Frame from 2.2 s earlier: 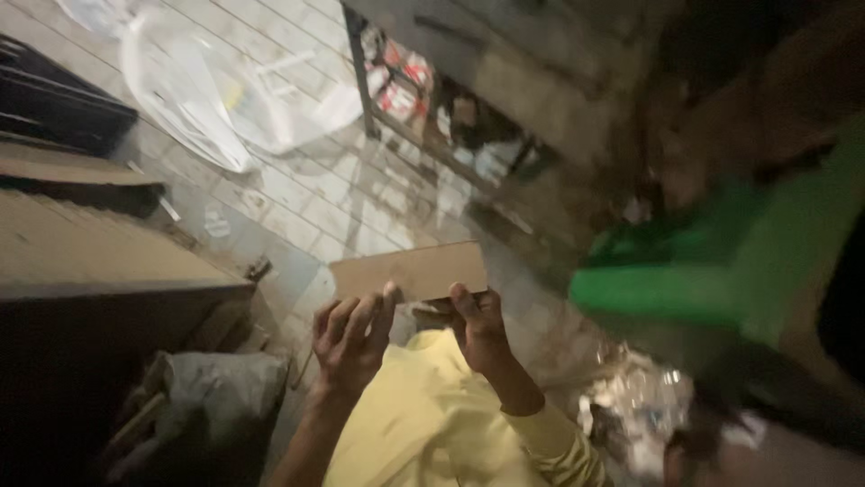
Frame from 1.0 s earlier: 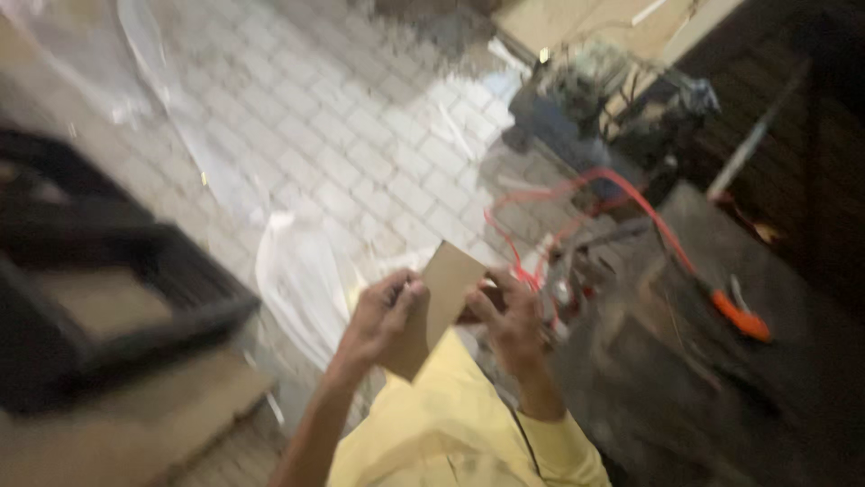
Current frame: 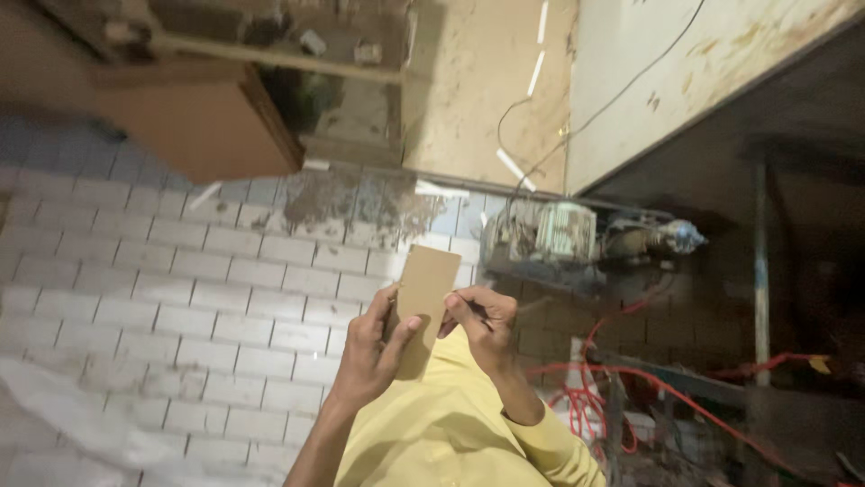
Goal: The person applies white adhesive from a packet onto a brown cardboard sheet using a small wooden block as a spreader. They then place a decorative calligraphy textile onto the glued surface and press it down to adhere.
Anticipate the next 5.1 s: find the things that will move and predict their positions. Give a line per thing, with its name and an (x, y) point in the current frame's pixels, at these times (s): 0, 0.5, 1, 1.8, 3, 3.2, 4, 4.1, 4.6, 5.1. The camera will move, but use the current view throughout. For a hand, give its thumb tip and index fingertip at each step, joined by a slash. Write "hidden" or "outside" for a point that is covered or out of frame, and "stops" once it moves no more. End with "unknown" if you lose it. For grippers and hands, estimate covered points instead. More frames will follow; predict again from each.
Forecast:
small wooden block spreader: (422, 308) (407, 68) outside outside outside outside outside outside outside outside
left hand: (417, 316)/(408, 285) (413, 71)/(404, 63) outside outside outside outside outside outside outside outside
right hand: (451, 299)/(444, 306) (434, 116)/(433, 119) outside outside outside outside outside outside outside outside

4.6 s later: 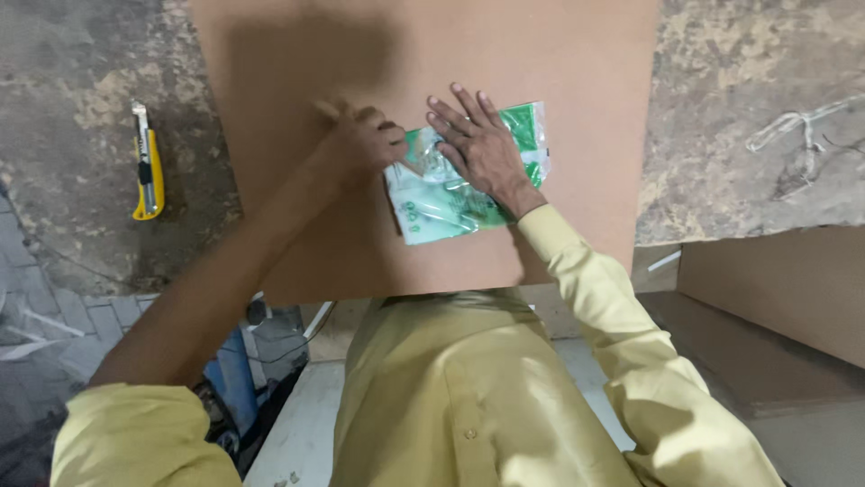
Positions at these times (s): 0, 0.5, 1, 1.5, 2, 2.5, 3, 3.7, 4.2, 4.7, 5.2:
small wooden block spreader: (368, 138) (348, 171) (343, 186) (357, 212) (352, 185) (361, 203) (348, 181) (377, 159) (368, 156) (410, 171) (435, 163)
green plastic adhesive packet: (466, 172) (452, 186) (445, 199) (441, 191) (433, 199) (424, 194) (420, 204) (427, 189) (422, 183) (422, 167) (425, 158)
left hand: (402, 150)/(402, 147) (363, 174)/(370, 161) (366, 183)/(368, 170) (390, 206)/(393, 195) (388, 184)/(395, 167) (400, 197)/(401, 188) (393, 182)/(403, 158) (420, 162)/(426, 149) (408, 148)/(407, 137) (453, 172)/(458, 163) (471, 160)/(474, 144)
right hand: (430, 140)/(420, 104) (429, 137)/(422, 113) (373, 153)/(390, 140) (370, 161)/(401, 154) (368, 139)/(372, 137) (362, 145)/(382, 143) (361, 144)/(372, 134) (385, 136)/(398, 123) (395, 132)/(406, 111) (413, 129)/(421, 108) (417, 122)/(415, 99)

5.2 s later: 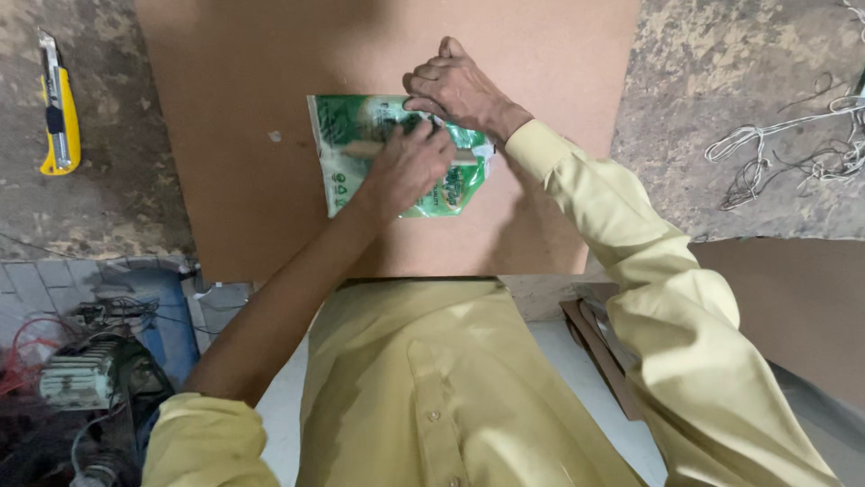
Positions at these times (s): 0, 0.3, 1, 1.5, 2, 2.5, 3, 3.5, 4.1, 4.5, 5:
small wooden block spreader: (409, 153) (400, 143) (348, 115) (277, 101) (268, 87) (281, 97) (274, 99) (282, 114) (268, 98) (266, 98) (273, 164)
green plastic adhesive packet: (399, 154) (398, 156) (393, 140) (394, 117) (399, 119) (408, 121) (403, 118) (408, 124) (401, 106) stops
left hand: (446, 155)/(451, 138) (444, 155)/(450, 145) (396, 114)/(407, 109) (322, 105)/(332, 80) (329, 83)/(327, 73) (334, 106)/(339, 91) (324, 115)/(331, 99) (337, 109)/(336, 97) (309, 104)/(316, 79) (325, 87)/(330, 83) (310, 159)/(318, 137)
right hand: (395, 108)/(395, 83) (390, 109)/(395, 84) (389, 94)/(394, 66) (397, 69)/(407, 48) (355, 94)/(294, 43) (344, 109)/(295, 57) (347, 102)/(298, 76) (335, 112)/(302, 86) (338, 74)/(304, 31) (346, 95)/(314, 87) (350, 88)/(292, 72)

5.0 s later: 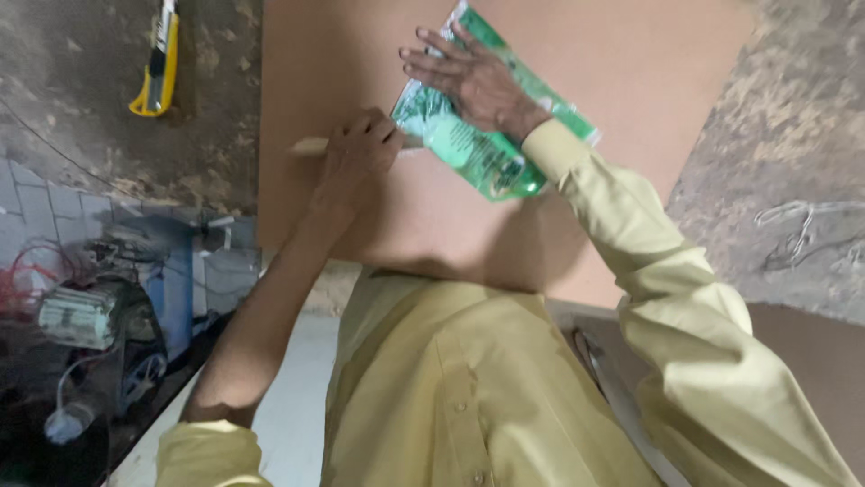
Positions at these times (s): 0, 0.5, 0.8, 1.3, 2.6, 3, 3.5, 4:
small wooden block spreader: (357, 143) (388, 68) (392, 87) (406, 148) (446, 167) (432, 64) (422, 114) (362, 132)
green plastic adhesive packet: (487, 108) (471, 142) (478, 144) (473, 137) (483, 133) (511, 102) (508, 81) (508, 78)
left hand: (392, 145)/(404, 126) (448, 54)/(448, 42) (452, 72)/(454, 63) (448, 146)/(459, 136) (489, 181)/(493, 179) (475, 78)/(492, 61) (459, 131)/(472, 105) (388, 181)/(401, 147)
right hand: (440, 85)/(390, 59) (416, 59)/(429, 29) (414, 55)/(433, 35) (413, 67)/(434, 36) (427, 74)/(442, 40) (467, 32)/outside (488, 82)/(462, 46) (493, 70)/(470, 33)

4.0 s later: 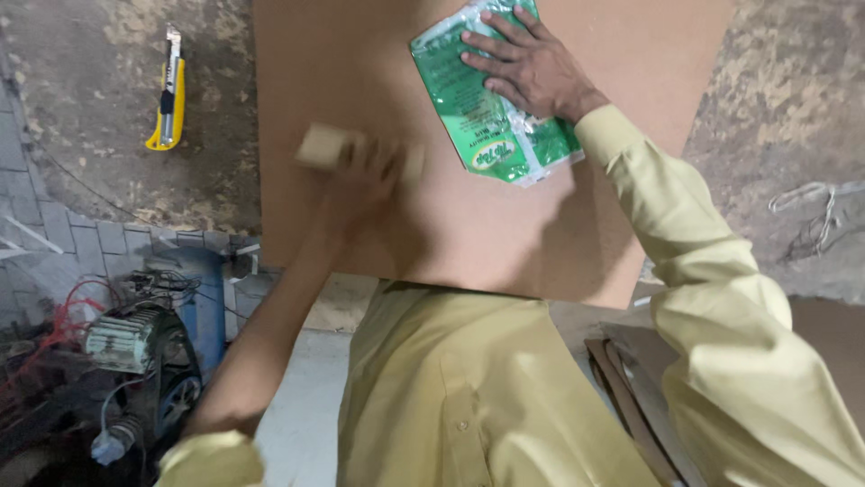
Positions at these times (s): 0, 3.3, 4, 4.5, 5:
small wooden block spreader: (359, 154) (370, 224) (222, 347) (256, 337) (287, 143)
green plastic adhesive packet: (495, 92) (520, 41) (206, 35) (223, 188) (223, 188)
left hand: (387, 198)/(397, 165) (392, 233)/(393, 199) (214, 348)/(192, 341) (249, 342)/(237, 328) (285, 158)/(285, 155)
right hand: (479, 86)/(455, 55) (530, 29)/outside (205, 110)/(202, 66) (280, 237)/(272, 219) (622, 272)/(639, 268)

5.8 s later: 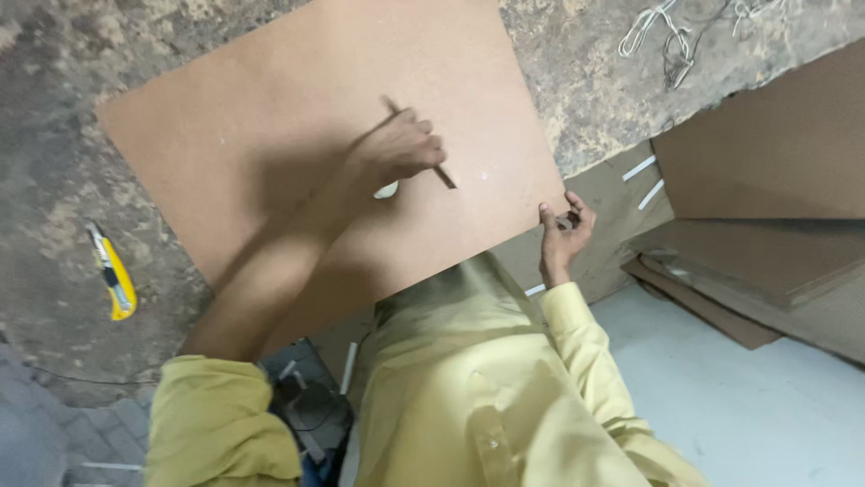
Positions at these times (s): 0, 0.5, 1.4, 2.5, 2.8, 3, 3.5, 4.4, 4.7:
small wooden block spreader: (419, 142) (222, 173) (403, 153) (477, 164) (462, 185) (488, 185) (469, 174) (457, 207) (381, 167)
brown cardboard sheet: (349, 149) (345, 157) (339, 156) (346, 159) (357, 164) (358, 162) (361, 158) (353, 153) (342, 153)
left hand: (429, 155)/(426, 162) (234, 192)/(239, 175) (410, 160)/(404, 136) (487, 179)/(486, 151) (469, 174)/(471, 154) (488, 179)/(492, 148) (464, 174)/(466, 151) (449, 201)/(455, 178) (398, 184)/(402, 167)
right hand: (539, 196)/(571, 179) (546, 187)/(578, 173) (555, 184)/(556, 173) (629, 173)/(549, 174) (634, 174)/(551, 172) (637, 173)/(555, 173) (646, 181)/(549, 176) (619, 165)/(534, 162) (564, 200)/(487, 198)

